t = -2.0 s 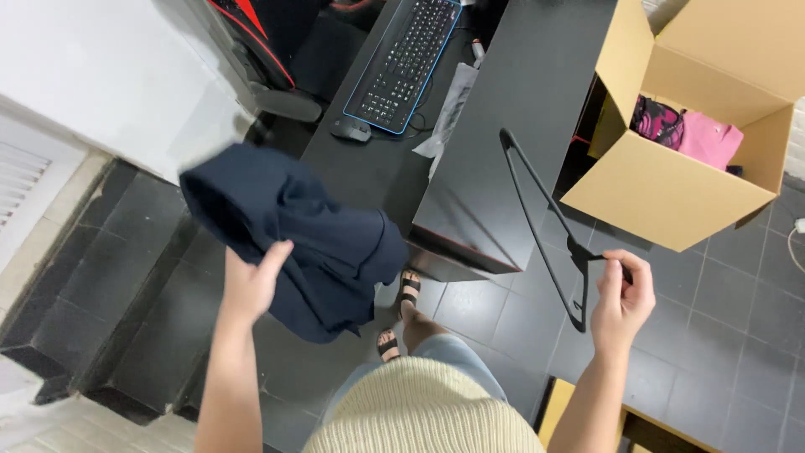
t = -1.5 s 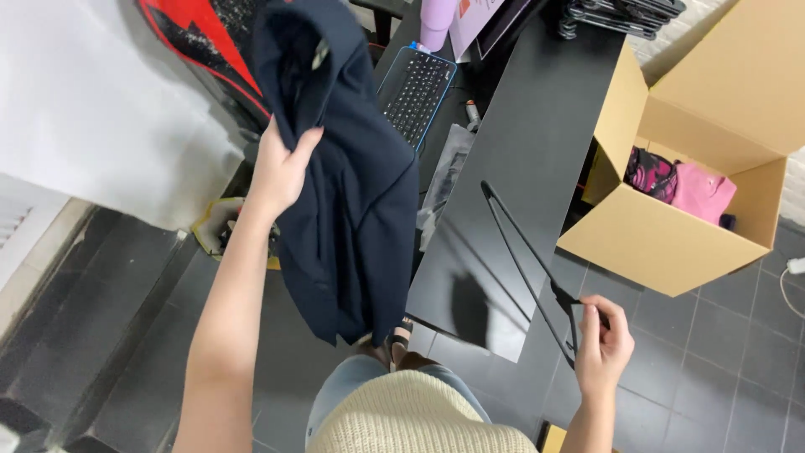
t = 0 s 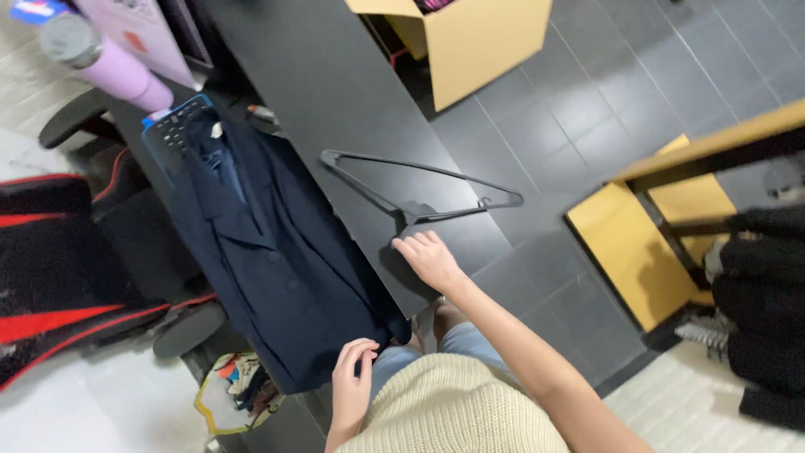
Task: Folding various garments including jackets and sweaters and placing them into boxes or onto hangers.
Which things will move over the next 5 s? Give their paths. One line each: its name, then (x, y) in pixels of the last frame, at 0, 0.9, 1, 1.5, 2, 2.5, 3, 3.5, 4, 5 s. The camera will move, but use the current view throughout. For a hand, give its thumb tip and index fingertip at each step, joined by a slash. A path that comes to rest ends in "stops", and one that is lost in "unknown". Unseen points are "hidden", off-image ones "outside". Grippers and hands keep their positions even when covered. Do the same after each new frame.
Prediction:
black blazer: (770, 321) (770, 321) (770, 321) (770, 321) (770, 321) outside outside outside outside outside
black plastic hanger: (419, 191) (444, 201) stops
left hand: (366, 352)/(378, 349) (517, 327)/(524, 335) (546, 330)/(554, 339) (707, 358)/(705, 366) outside outside outside outside outside outside
right hand: (408, 248)/(397, 244) (590, 312)/(586, 303) (649, 343)/(642, 332) outside outside outside outside outside outside outside

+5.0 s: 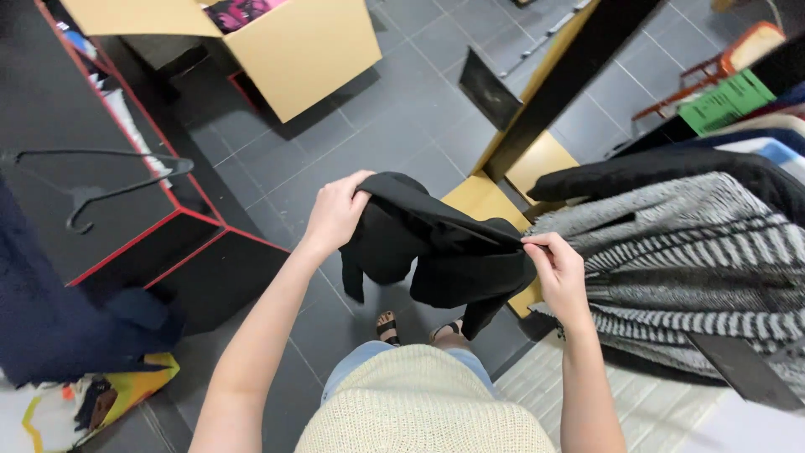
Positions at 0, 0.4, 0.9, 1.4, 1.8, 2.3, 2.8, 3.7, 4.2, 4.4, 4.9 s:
black blazer: (428, 245) (364, 266) (285, 301) (308, 354) (269, 413) (120, 435) outside outside outside outside outside
black plastic hanger: (503, 239) (439, 167) (366, 143) (190, 288) (140, 420) outside outside outside (17, 125) (46, 138) (83, 161)
left hand: (368, 187)/(381, 180) (304, 227)/(317, 229) (293, 339)/(263, 325) (265, 415)/(251, 408) outside outside (32, 444)/outside outside outside outside (17, 300)/(30, 299)
right hand: (531, 243)/(521, 243) (510, 188)/(502, 189) (390, 198)/(375, 176) (273, 328)/(235, 311) (197, 387)/(192, 389) outside outside (21, 146)/(21, 146) (29, 179)/(46, 173) (66, 200)/(48, 189) (99, 230)/(74, 212)

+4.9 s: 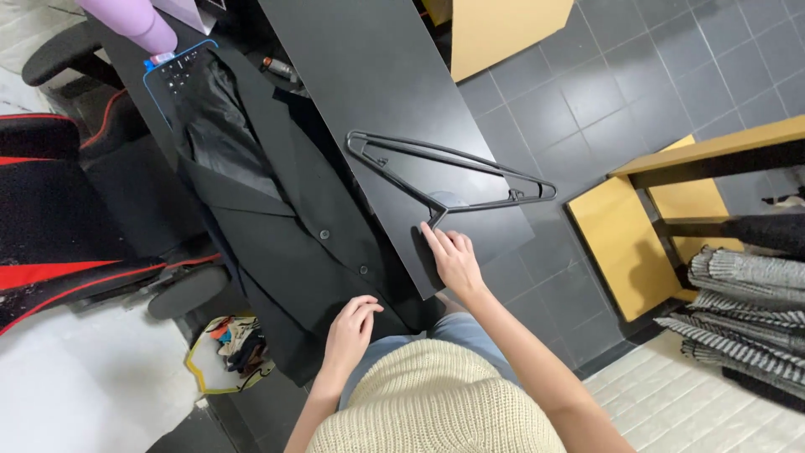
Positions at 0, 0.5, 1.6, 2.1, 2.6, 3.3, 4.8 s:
gray striped knit cardigan: (748, 315) (748, 315) (748, 315) (748, 315) (748, 315) outside outside
left hand: (370, 313)/(381, 313) (396, 329)/(407, 333) (594, 389)/(581, 390) (596, 306)/(589, 304) outside outside outside
right hand: (437, 247)/(423, 227) (450, 259)/(450, 248) (659, 428)/(648, 418) outside outside outside outside

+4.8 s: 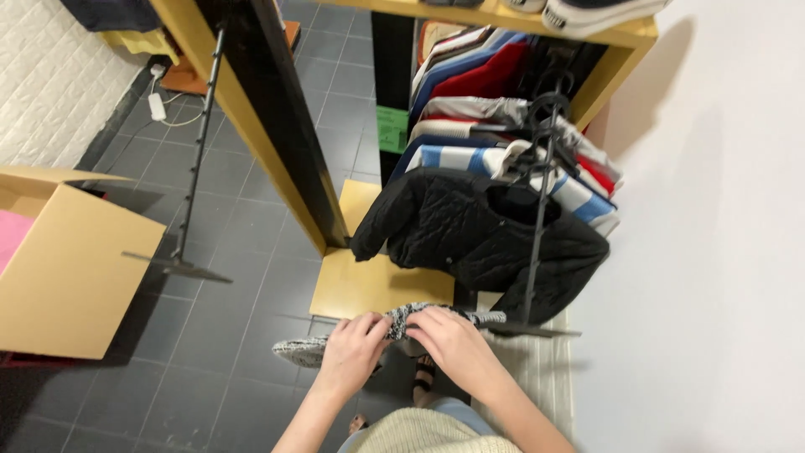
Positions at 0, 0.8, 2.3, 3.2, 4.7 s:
gray striped knit cardigan: (390, 330) (330, 417) outside outside hidden
black plastic hanger: hidden (370, 396) outside outside outside
left hand: (386, 338)/(388, 323) (227, 452)/(258, 398) outside outside unknown
right hand: (409, 334)/(409, 327) (374, 424)/(371, 414) outside outside outside

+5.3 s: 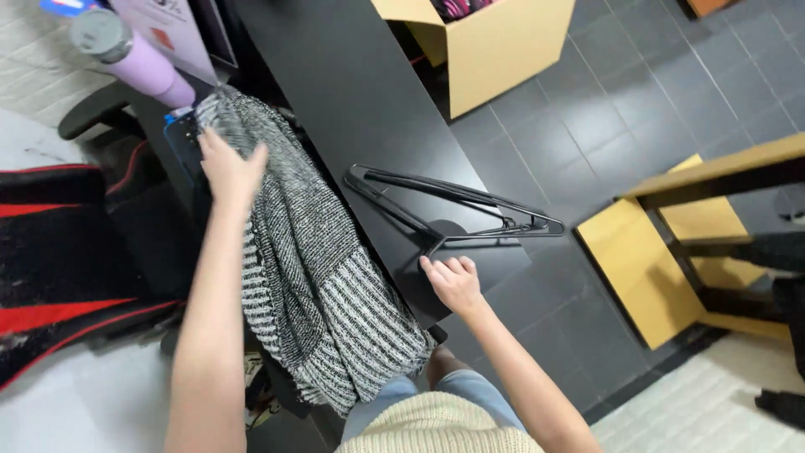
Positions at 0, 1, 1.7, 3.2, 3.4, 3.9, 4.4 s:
gray striped knit cardigan: (314, 258) (300, 216) stops
black plastic hanger: (450, 211) (439, 206) (590, 297) (675, 418) (676, 407) (696, 347) (721, 236)
black plastic hanger: (453, 209) (441, 204) (597, 298) (680, 419) (682, 407) (702, 346) (727, 235)
black plastic hanger: (455, 211) (441, 200) (588, 293) (669, 410) (671, 400) (692, 341) (714, 233)
left hand: (264, 146)/(207, 128) (417, 224)/(420, 214) (527, 328)/(522, 336) (631, 389)/(642, 386) (647, 380)/(641, 375) (680, 321)/(673, 325) (700, 203)/(686, 207)
right hand: (430, 267)/(421, 259) (462, 304)/(466, 292) (602, 372)/(612, 359) (719, 448)/outside (723, 437)/outside (742, 388)/(736, 390) (755, 302)/(768, 315)

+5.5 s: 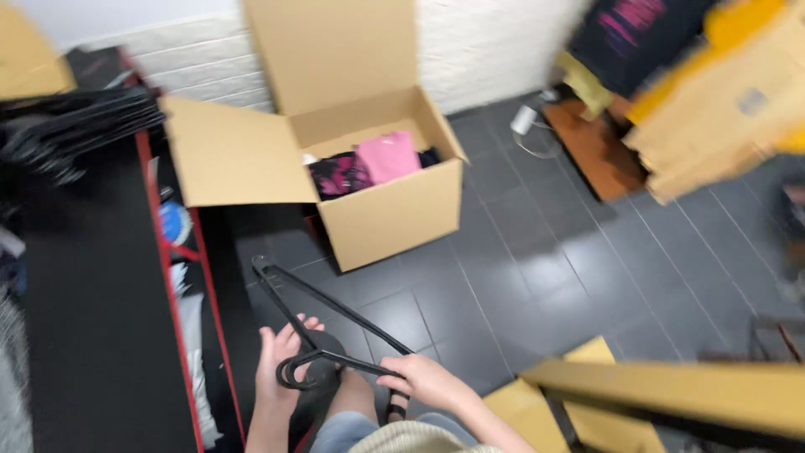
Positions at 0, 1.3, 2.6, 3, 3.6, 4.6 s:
black plastic hanger: (333, 340) (34, 81) hidden hidden hidden hidden
black plastic hanger: (333, 337) (35, 79) hidden hidden hidden hidden
black plastic hanger: (333, 335) (39, 78) hidden hidden hidden hidden
left hand: (262, 328)/(304, 317) (20, 128)/(9, 118) (4, 142)/outside (4, 114)/outside (18, 117)/outside (235, 233)/(240, 230)
right hand: (378, 382)/(395, 381) (121, 108)/(118, 104) (104, 117)/(78, 95) (101, 110)/(68, 73) (86, 113)/(57, 72) (305, 156)/(304, 157)

